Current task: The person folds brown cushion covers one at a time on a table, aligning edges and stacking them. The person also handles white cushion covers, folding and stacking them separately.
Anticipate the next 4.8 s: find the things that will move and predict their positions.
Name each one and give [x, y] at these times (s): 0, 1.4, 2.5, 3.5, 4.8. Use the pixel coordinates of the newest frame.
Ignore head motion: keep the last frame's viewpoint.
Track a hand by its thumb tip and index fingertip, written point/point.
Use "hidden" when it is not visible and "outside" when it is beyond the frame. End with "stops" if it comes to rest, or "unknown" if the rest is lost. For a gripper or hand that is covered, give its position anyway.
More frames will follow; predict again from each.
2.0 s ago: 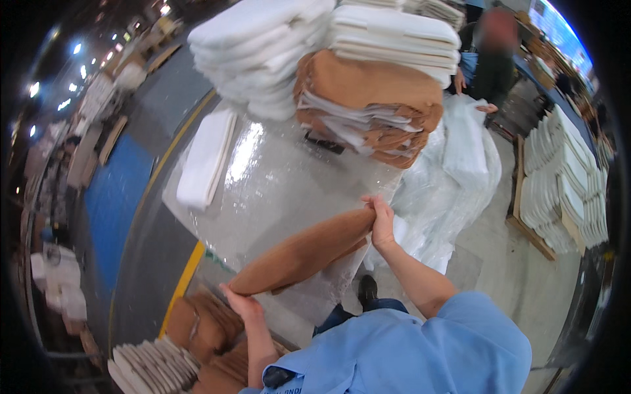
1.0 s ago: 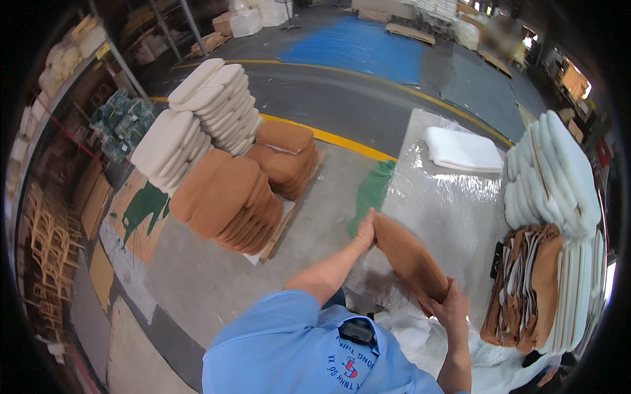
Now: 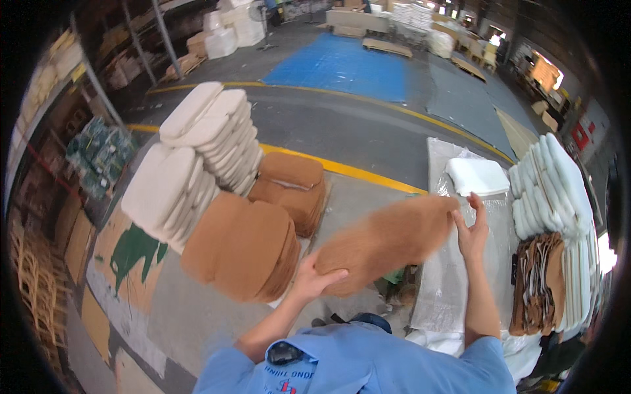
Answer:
brown covered oblong cushion: [386, 242] [312, 133] [318, 119] [308, 145] [281, 181]
left hand: [346, 274]/[339, 248] [309, 154]/[294, 142] [291, 163]/[292, 163] [278, 181]/[271, 191] [283, 261]/[279, 268]
right hand: [456, 211]/[474, 195] [327, 166]/[315, 168] [335, 156]/[340, 135] [311, 190]/[304, 184] [305, 210]/[310, 216]

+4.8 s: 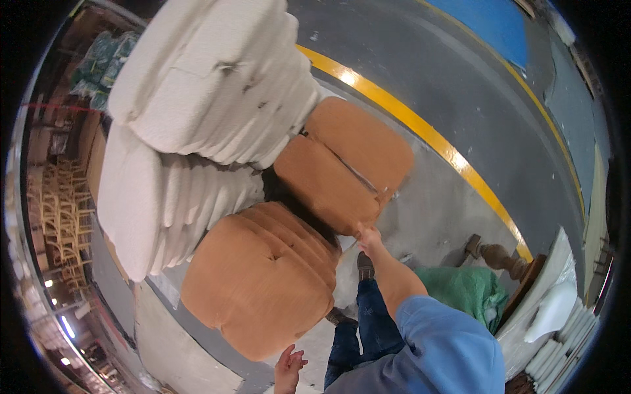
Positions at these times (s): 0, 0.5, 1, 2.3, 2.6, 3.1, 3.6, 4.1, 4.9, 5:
brown covered oblong cushion: [327, 185] [331, 187] [339, 193] stops
left hand: [299, 351]/[295, 341] [300, 342]/[296, 334] [302, 333]/[301, 327] outside outside outside/[455, 393] outside outside outside outside
right hand: [355, 220]/[360, 222] [363, 208]/[371, 210] [416, 262]/[425, 261] outside outside outside unknown

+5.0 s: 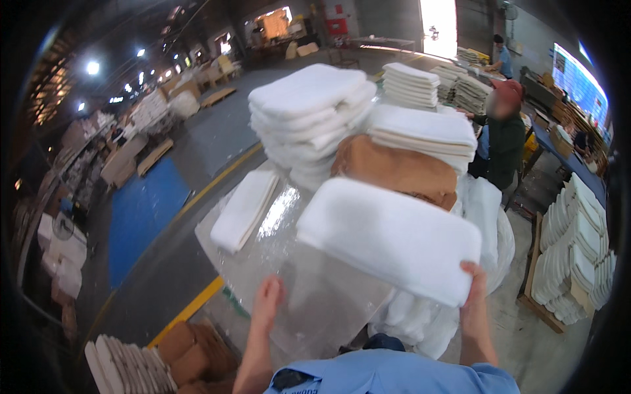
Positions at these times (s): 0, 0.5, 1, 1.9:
white oblong foam pad: [388, 239] [324, 317] [318, 312] [309, 310]
left hand: [274, 282]/[279, 278] [245, 317]/[255, 315] [241, 329]/[247, 332] [228, 310]/[243, 308]
right hand: [465, 265]/[458, 250] [387, 319]/[383, 301] [383, 298]/[387, 295] [364, 277]/[368, 284]

